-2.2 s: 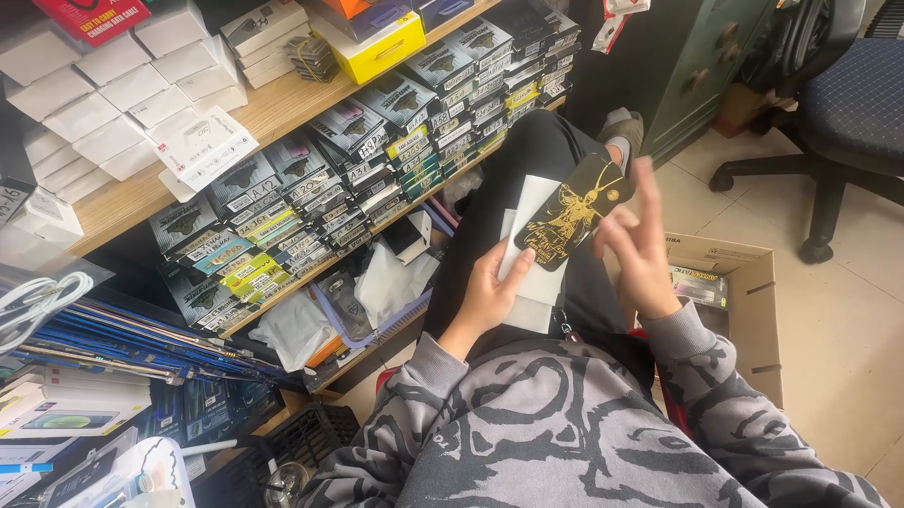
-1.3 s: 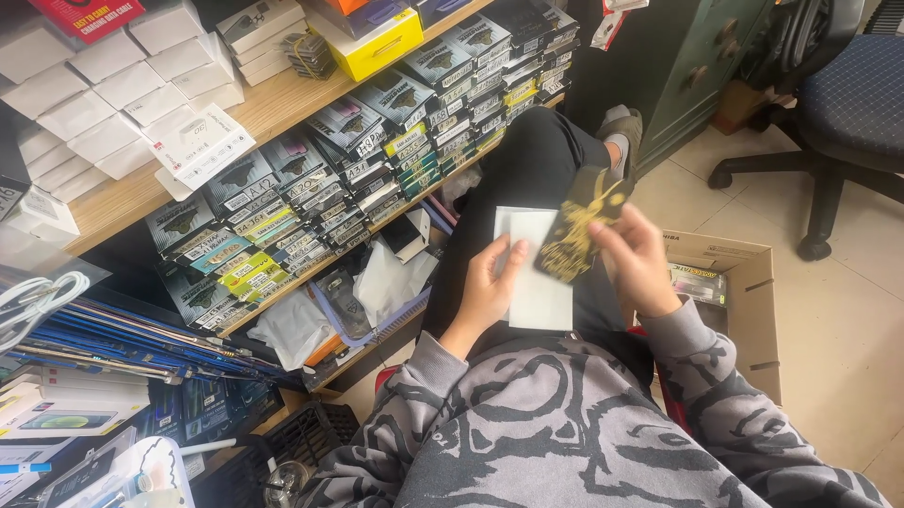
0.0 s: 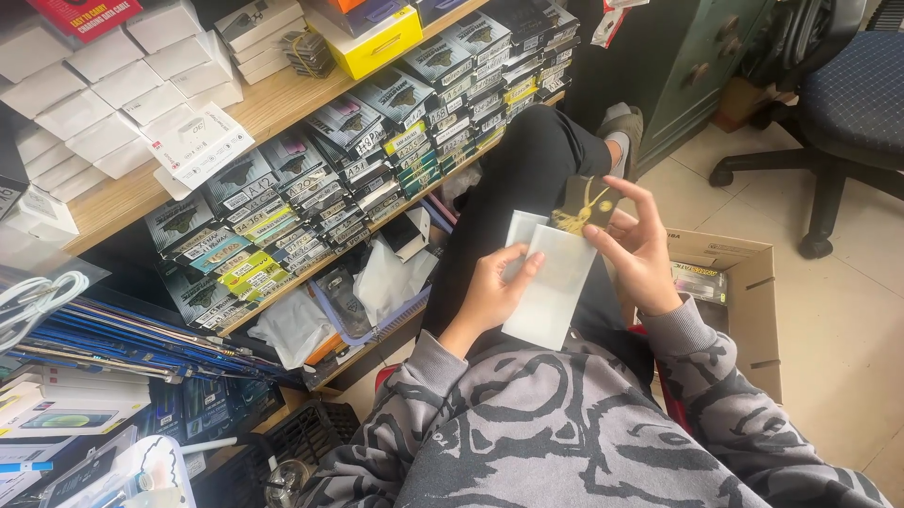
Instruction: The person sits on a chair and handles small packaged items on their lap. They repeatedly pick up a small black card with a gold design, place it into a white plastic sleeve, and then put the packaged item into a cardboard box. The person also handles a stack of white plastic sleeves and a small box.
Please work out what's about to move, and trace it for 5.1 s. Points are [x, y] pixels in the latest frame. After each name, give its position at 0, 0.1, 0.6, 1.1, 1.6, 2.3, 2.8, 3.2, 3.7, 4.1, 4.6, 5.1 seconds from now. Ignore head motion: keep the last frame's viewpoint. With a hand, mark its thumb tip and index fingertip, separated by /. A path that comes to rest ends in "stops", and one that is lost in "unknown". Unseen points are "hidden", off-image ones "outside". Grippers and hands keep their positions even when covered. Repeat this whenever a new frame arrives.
white plastic sleeve: [549, 286] [547, 285] [547, 283] [668, 203] [686, 313] hidden hidden hidden hidden hidden hidden hidden
white plastic sleeve: [521, 233] [519, 232] [519, 228] [547, 273] [552, 273] [549, 274] [545, 269] [553, 275] [554, 281] stops
left hand: [547, 255]/[553, 265] [546, 254]/[551, 263] [541, 252]/[548, 260] [550, 260]/[565, 261] [555, 264]/[572, 267] [555, 266]/[571, 267] [548, 268]/[564, 259] [551, 274]/[563, 254] [554, 285]/[565, 257] [557, 286]/[569, 257] [561, 291]/[559, 233] [561, 289]/[560, 274]
right hand: [584, 227]/[606, 170] [580, 233]/[591, 189] [567, 251]/[563, 223] [717, 209]/[728, 189] [713, 321]/[719, 312] [635, 341]/[628, 331] [655, 321]/[654, 311] [619, 224]/[604, 212] [589, 237]/[569, 234] [585, 240]/[564, 236] [579, 248]/[570, 261] [612, 223]/[602, 232]

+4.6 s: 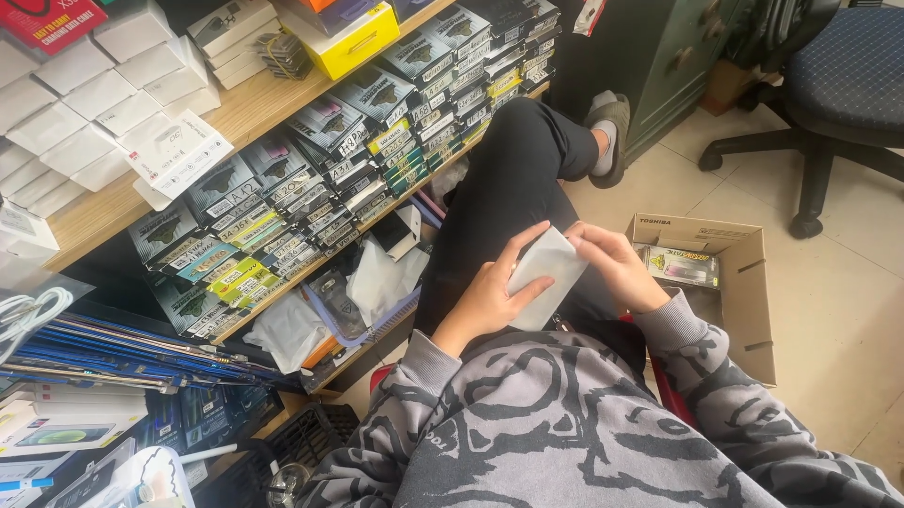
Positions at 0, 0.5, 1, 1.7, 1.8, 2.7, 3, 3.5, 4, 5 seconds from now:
white plastic sleeve: [544, 277] [551, 276] [546, 271] [530, 280] [530, 277] [528, 276] [527, 275] stops
black glass screen protector with gold design: hidden [592, 226] [632, 198] [581, 231] [580, 230] [576, 228] [574, 223] [571, 225] [568, 223] [564, 219]
left hand: [553, 283]/[549, 226] [553, 281]/[552, 266] [548, 270]/[543, 265] [553, 262]/[545, 268] [550, 261]/[544, 266] [545, 260]/[542, 262] [538, 258]/[537, 260] stops
right hand: [569, 239]/[562, 252] [601, 213]/[591, 222] [653, 183]/[638, 177] [590, 216]/[607, 179] [592, 217]/[632, 158] [584, 232]/[593, 175] [549, 272]/[523, 249] [581, 236]/[577, 189] [588, 231]/[591, 179] [591, 227]/[601, 170]

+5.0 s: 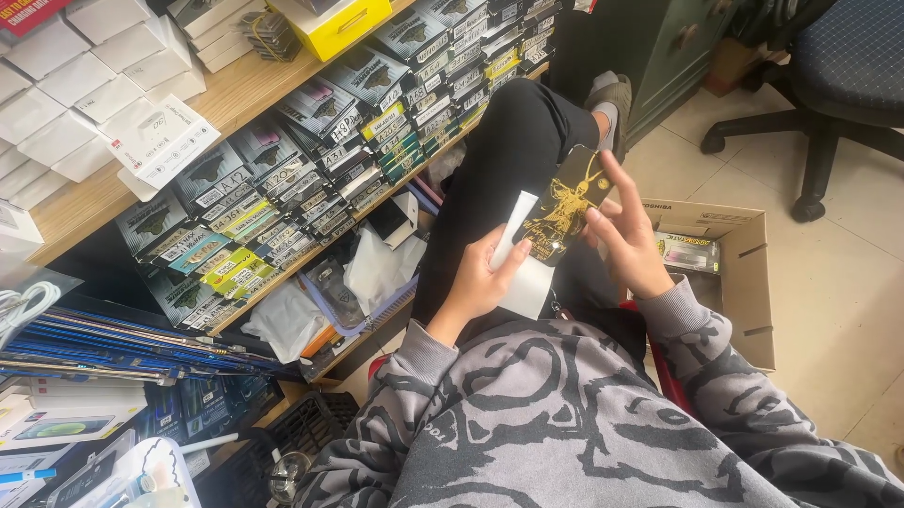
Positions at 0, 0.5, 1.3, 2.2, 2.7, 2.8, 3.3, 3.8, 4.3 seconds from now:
black glass screen protector with gold design: [564, 205] [558, 194] [546, 184] [558, 197] [574, 216] [571, 214] [575, 214] [570, 208] [567, 212]
left hand: [535, 240]/[535, 245] [526, 231]/[529, 238] [517, 226]/[523, 234] [525, 239]/[526, 246] [543, 243]/[541, 252] stops
right hand: [591, 212]/[603, 153] [556, 249]/[533, 240] [552, 255]/[531, 238] [549, 259]/[528, 223] [594, 211]/[609, 153] [586, 219]/[593, 165] [565, 238]/[554, 197] [546, 267]/[522, 239] [579, 218]/[588, 163]

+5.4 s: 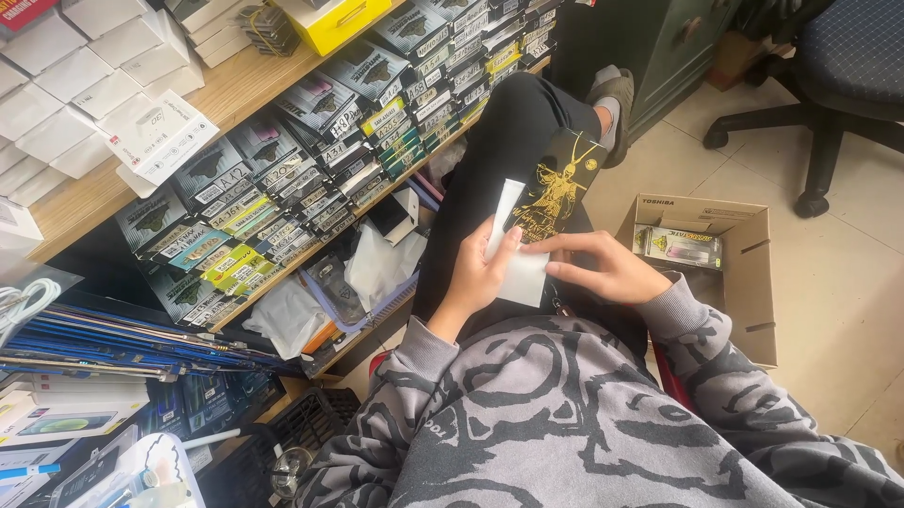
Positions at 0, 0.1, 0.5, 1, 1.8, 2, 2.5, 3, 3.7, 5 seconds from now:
black glass screen protector with gold design: [557, 189] [558, 191] [566, 201] [550, 185] [562, 196] [567, 199] [573, 207] [576, 209] [569, 201] [557, 197]
left hand: [518, 227]/[525, 232] [521, 226]/[526, 232] [532, 233]/[535, 237] [517, 225]/[523, 232] [529, 234]/[531, 239] [529, 235]/[531, 240] [538, 236]/[539, 244] [536, 238]/[539, 245] [535, 236]/[536, 240] [524, 228]/[530, 232]
right hand: [544, 265]/[523, 249] [546, 260]/[525, 247] [590, 204]/[609, 140] [550, 257]/[529, 245] [556, 237]/[538, 196] [550, 251]/[525, 220] [573, 226]/[570, 177] [567, 232]/[562, 185] [561, 238]/[549, 197] [573, 223]/[569, 174]

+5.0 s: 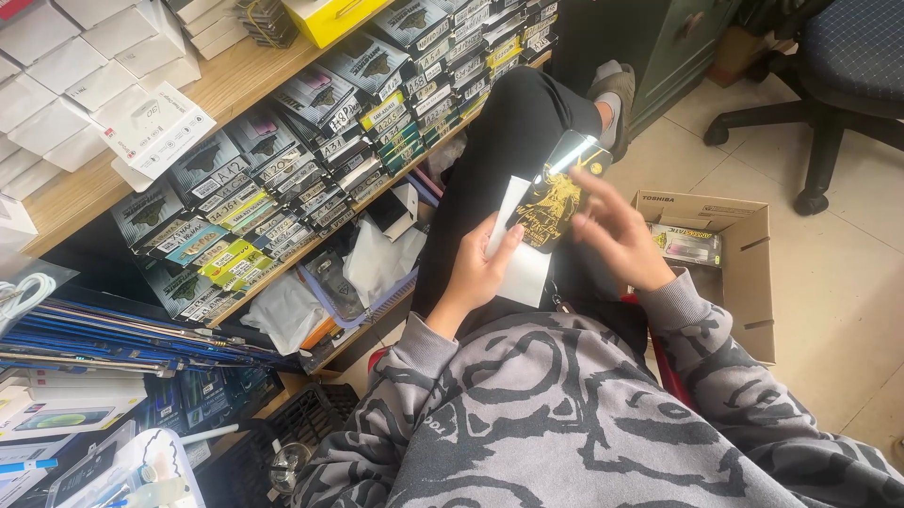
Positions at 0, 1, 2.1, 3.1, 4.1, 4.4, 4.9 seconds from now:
black glass screen protector with gold design: [559, 192] [570, 200] [577, 201] [571, 202] [562, 193] [560, 187] [565, 198]
right hand: [576, 219]/[572, 170] [584, 215]/[586, 160] [547, 258]/[523, 226] [578, 216]/[589, 157] [591, 205]/[604, 147] [555, 246]/[536, 228] [586, 210]/[598, 148]

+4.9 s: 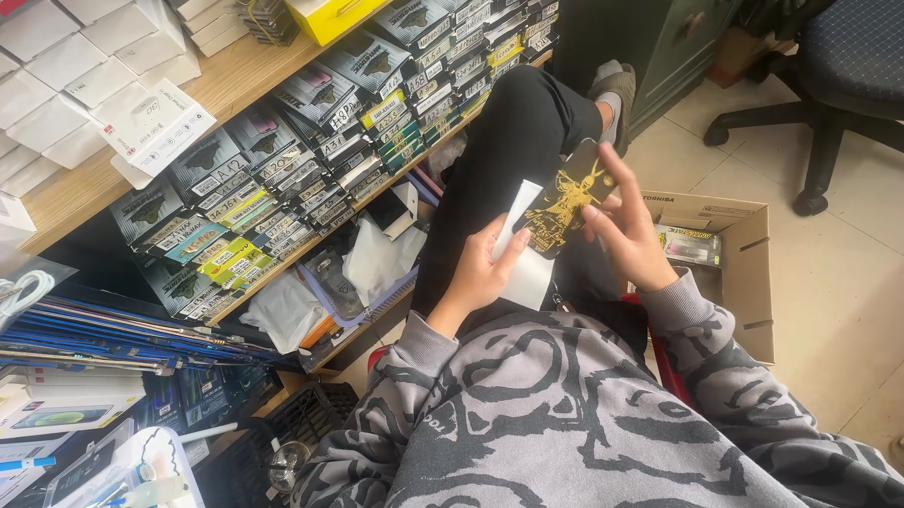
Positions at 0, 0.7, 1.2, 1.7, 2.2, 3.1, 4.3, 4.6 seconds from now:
right hand: [589, 209]/[601, 147] [573, 223]/[577, 164] [553, 253]/[531, 225] [563, 237]/[554, 187] [587, 209]/[614, 140] [589, 209]/[592, 157] [555, 247]/[535, 210] [569, 230]/[563, 180]

